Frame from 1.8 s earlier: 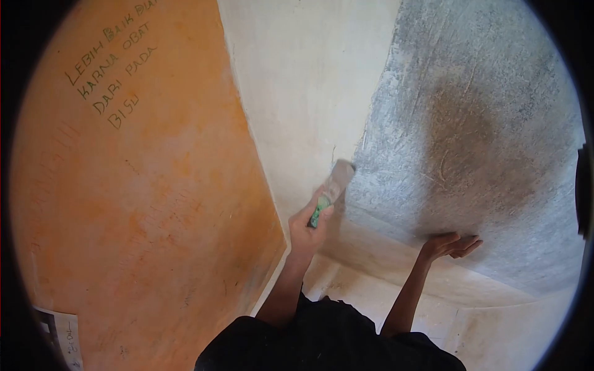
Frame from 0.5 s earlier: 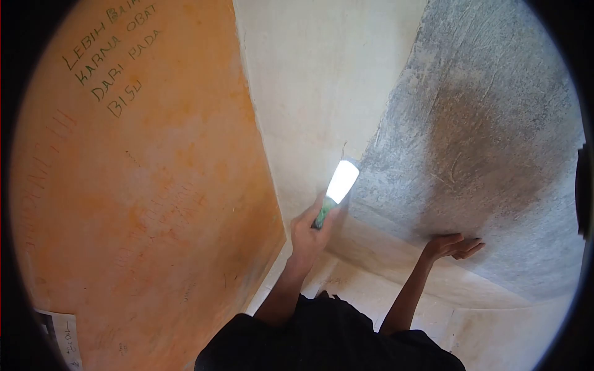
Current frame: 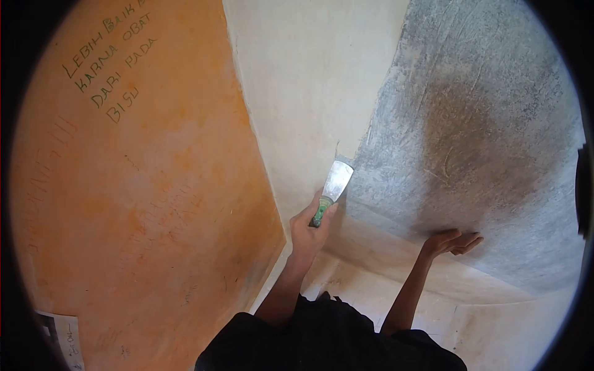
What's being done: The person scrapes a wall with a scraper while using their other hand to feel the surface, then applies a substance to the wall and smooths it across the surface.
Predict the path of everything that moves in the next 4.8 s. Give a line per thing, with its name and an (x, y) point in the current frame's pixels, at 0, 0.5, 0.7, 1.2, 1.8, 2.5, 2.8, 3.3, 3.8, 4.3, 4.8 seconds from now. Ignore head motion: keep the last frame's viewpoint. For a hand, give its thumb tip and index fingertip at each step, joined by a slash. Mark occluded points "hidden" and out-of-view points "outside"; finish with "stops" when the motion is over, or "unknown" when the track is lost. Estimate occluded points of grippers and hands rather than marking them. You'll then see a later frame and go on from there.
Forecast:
left hand: (332, 208)/(321, 189) (333, 208)/(323, 189) (336, 206)/(324, 187) (337, 205)/(324, 186) (328, 208)/(315, 190) (337, 213)/(327, 198) (340, 205)/(330, 190) (335, 206)/(327, 189) (327, 216)/(321, 205) (331, 215)/(322, 205) (330, 210)/(323, 201)
right hand: (458, 230)/(479, 234) (458, 230)/(478, 234) (457, 231)/(478, 234) (457, 232)/(478, 233) (450, 236)/(474, 234) (441, 236)/(469, 235) (440, 239)/(464, 235) (436, 238)/(450, 234) (435, 237)/(452, 236) (437, 236)/(459, 235) (437, 237)/(461, 236)

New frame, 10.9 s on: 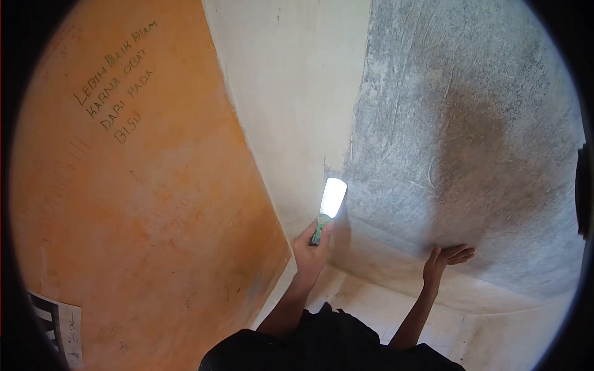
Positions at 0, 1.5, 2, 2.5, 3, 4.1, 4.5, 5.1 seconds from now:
metal scraper with green handle: (328, 210) (325, 211) (322, 210) (324, 205) (324, 201) (324, 201) (313, 199) (321, 223)
left hand: (331, 221)/(329, 217) (320, 225)/(328, 226) (312, 222)/(327, 224) (313, 216)/(327, 220) (313, 218)/(325, 224) (313, 214)/(320, 225) (303, 210)/(310, 223) (315, 234)/(319, 242)

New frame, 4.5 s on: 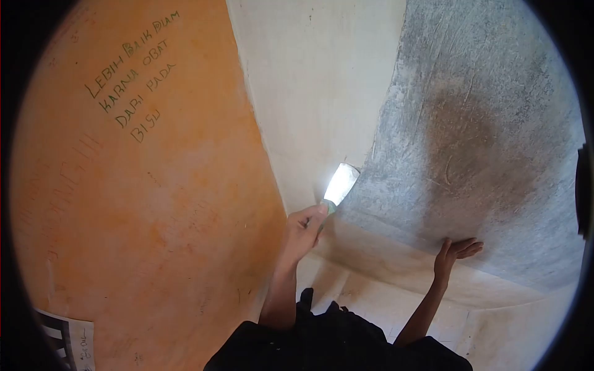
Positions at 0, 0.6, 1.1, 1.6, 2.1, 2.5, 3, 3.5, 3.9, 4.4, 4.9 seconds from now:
metal scraper with green handle: (333, 198) (336, 222) (337, 230) (342, 200) (337, 210) (345, 210) (352, 200) (344, 210) (345, 203) stops
left hand: (324, 209)/(330, 222) (331, 233)/(335, 241) (332, 235)/(337, 244) (334, 210)/(341, 220) (333, 217)/(339, 224) (338, 217)/(346, 225) (346, 212)/(353, 221) (338, 216)/(348, 226) (338, 210)/(348, 222) (334, 214)/(343, 218) (335, 212)/(345, 224)

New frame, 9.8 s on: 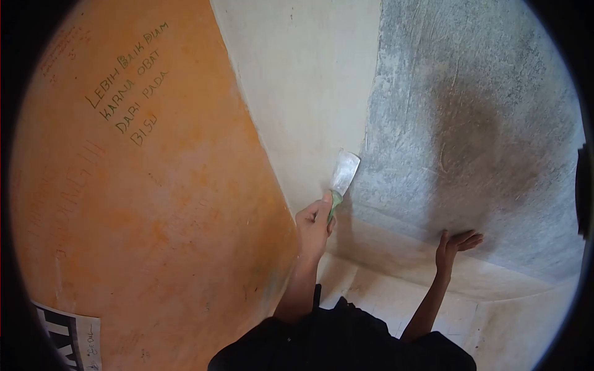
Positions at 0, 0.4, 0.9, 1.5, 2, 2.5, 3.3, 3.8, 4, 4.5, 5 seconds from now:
metal scraper with green handle: (340, 187) (338, 187) (349, 217) (342, 201) (341, 192) (338, 192) (364, 196) (351, 194) (352, 194) (351, 193) (356, 192)
left hand: (327, 198)/(336, 213) (326, 200)/(334, 215) (341, 229)/(345, 231) (336, 212)/(344, 221) (333, 208)/(342, 223) (331, 205)/(342, 219) (297, 197)/(285, 178) (322, 203)/(298, 177) (321, 204)/(298, 176) (319, 204)/(295, 176) (281, 143)/(268, 125)

